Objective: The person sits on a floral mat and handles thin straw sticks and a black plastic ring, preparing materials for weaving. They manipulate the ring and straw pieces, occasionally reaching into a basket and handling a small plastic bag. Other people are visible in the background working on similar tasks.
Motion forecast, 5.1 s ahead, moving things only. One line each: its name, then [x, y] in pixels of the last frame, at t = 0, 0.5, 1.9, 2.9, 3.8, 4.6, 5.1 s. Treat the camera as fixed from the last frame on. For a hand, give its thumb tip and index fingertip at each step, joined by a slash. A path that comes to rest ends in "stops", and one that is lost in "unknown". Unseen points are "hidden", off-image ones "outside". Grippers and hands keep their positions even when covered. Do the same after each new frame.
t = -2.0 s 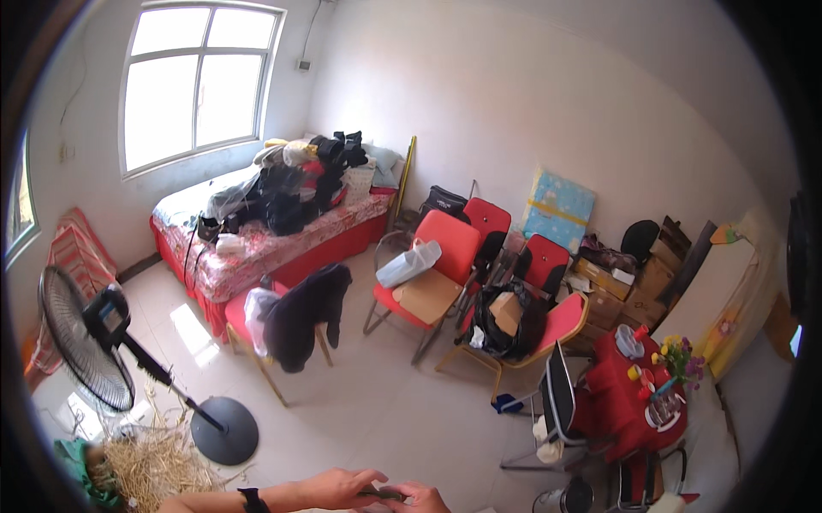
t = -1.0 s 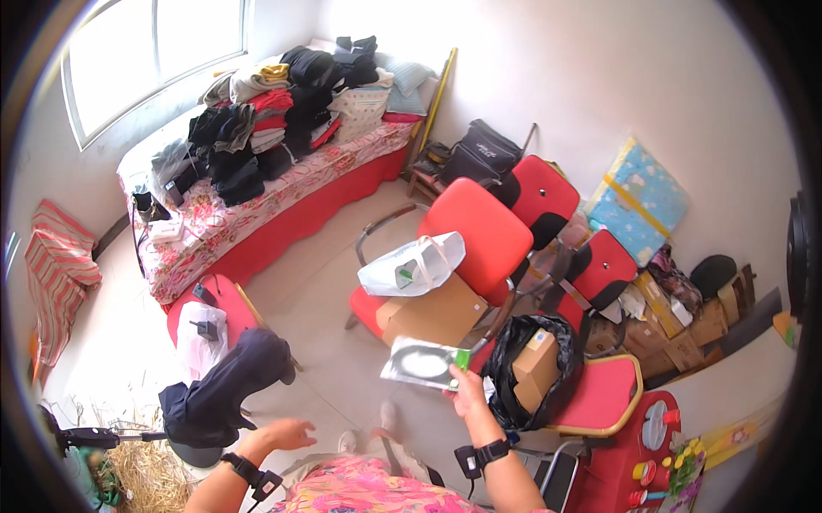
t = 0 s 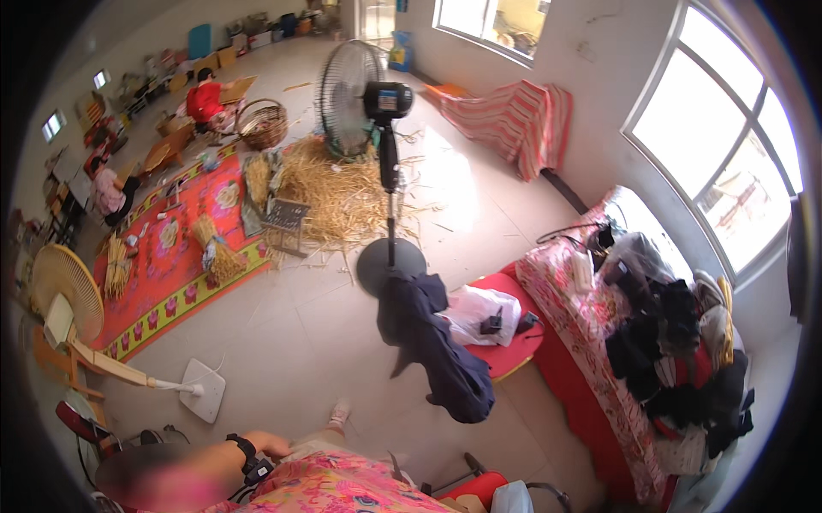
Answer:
left hand: [291, 456]/[283, 459] [272, 424]/[272, 429] [237, 269]/[236, 278] [253, 197]/[248, 205] [243, 177]/[245, 189] [225, 205]/[223, 212] [303, 159]/[306, 161]
right hand: [492, 502]/[492, 502] [474, 468]/[473, 471] [347, 243]/[350, 254] [321, 172]/[329, 183] [366, 196]/[372, 200] [358, 176]/[364, 181] [309, 177]/[309, 183]

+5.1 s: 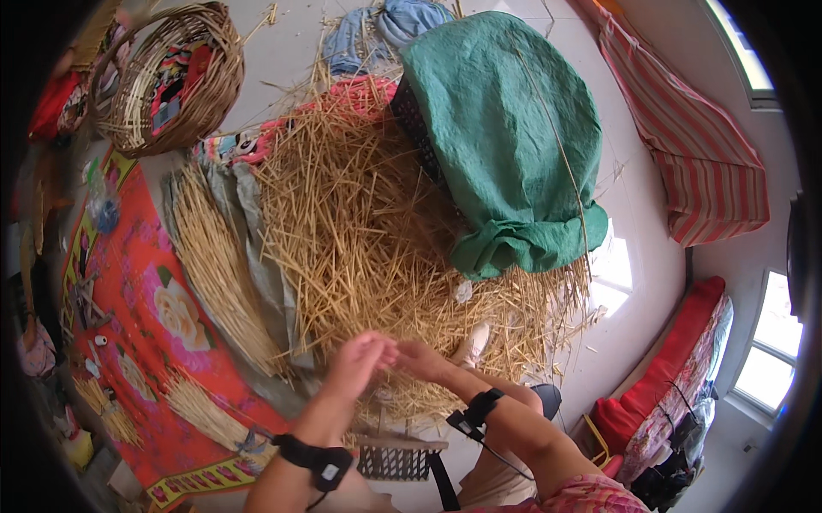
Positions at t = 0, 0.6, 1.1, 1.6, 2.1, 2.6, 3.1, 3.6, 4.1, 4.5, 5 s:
long thin straw stalk: [560, 151] [560, 151] [560, 151] [567, 175] [435, 212] [557, 242] [425, 263] [468, 262] [469, 258] [453, 257] [447, 257]
left hand: [380, 346]/[389, 350] [424, 343]/[423, 334] [426, 315]/[424, 306] [461, 321]/[461, 311] [445, 317]/[450, 306] [464, 348]/[463, 329] [434, 319]/[440, 307] [444, 326]/[453, 316] [447, 333]/[447, 326] stops
right hand: [395, 355]/[392, 352] [407, 323]/[395, 326] [459, 290]/[458, 279] [553, 235]/[551, 237] [439, 342]/[435, 336] [501, 313]/[487, 310] [430, 353]/[420, 345] [438, 346]/[429, 341] [446, 340]/[439, 338] stops

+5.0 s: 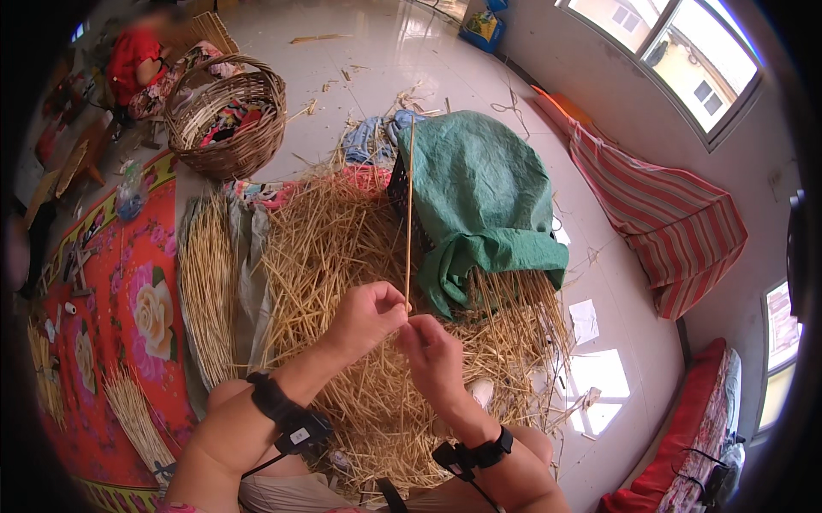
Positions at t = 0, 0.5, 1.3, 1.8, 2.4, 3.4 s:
long thin straw stalk: [410, 215] [403, 218] [426, 212] [461, 230] [466, 231] [476, 241]
left hand: [405, 308]/[404, 310] [403, 310]/[406, 310] [413, 306]/[414, 306] [421, 322]/[416, 324] stops
right hand: [405, 328]/[406, 328] [403, 329]/[401, 329] [413, 320]/[409, 318] [427, 310]/[425, 307] [434, 305]/[430, 301] [429, 311]/[424, 311]

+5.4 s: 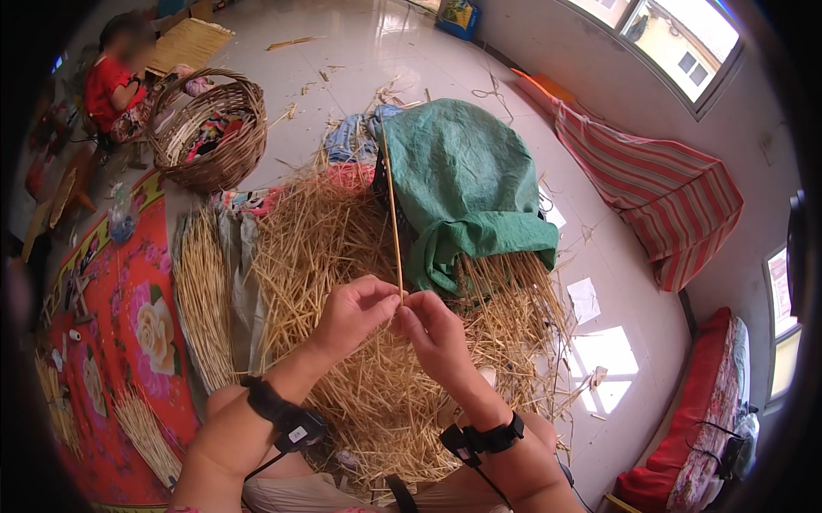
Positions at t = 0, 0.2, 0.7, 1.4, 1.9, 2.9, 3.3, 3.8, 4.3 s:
long thin straw stalk: [393, 215] [374, 220] [359, 211] [376, 210] [393, 210] [394, 209] [389, 207] [389, 203] [384, 203]
left hand: [394, 298]/[399, 294] [390, 296]/[395, 292] [391, 299]/[393, 297] [388, 304]/[386, 305] [392, 300]/[393, 300] [392, 305]/[390, 305] stops
right hand: [402, 311]/[402, 311] [395, 316]/[393, 315] [397, 314]/[403, 309] [390, 318]/[391, 316] [395, 316]/[389, 320] [392, 318]/[387, 328] [393, 317]/[391, 324] [398, 317]/[399, 322] [393, 320]/[392, 322]

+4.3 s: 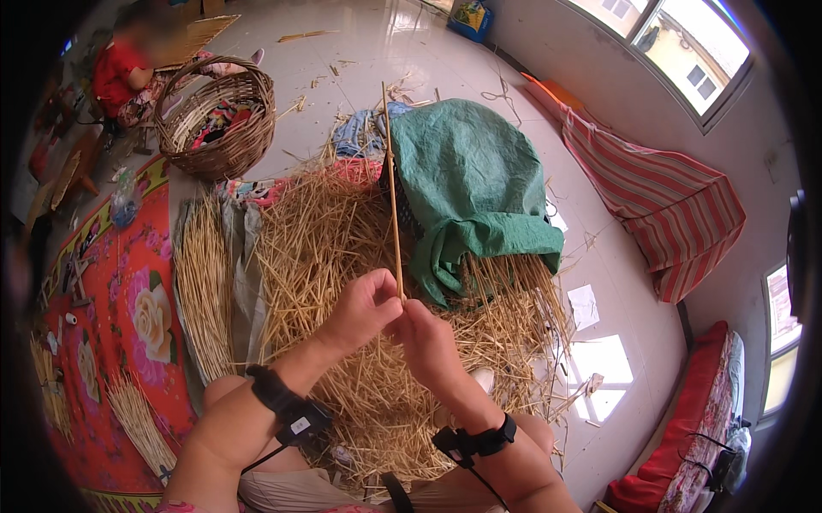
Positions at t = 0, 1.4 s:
long thin straw stalk: [393, 198] [428, 203]
left hand: [400, 303]/[395, 302] [402, 287]/[406, 295]

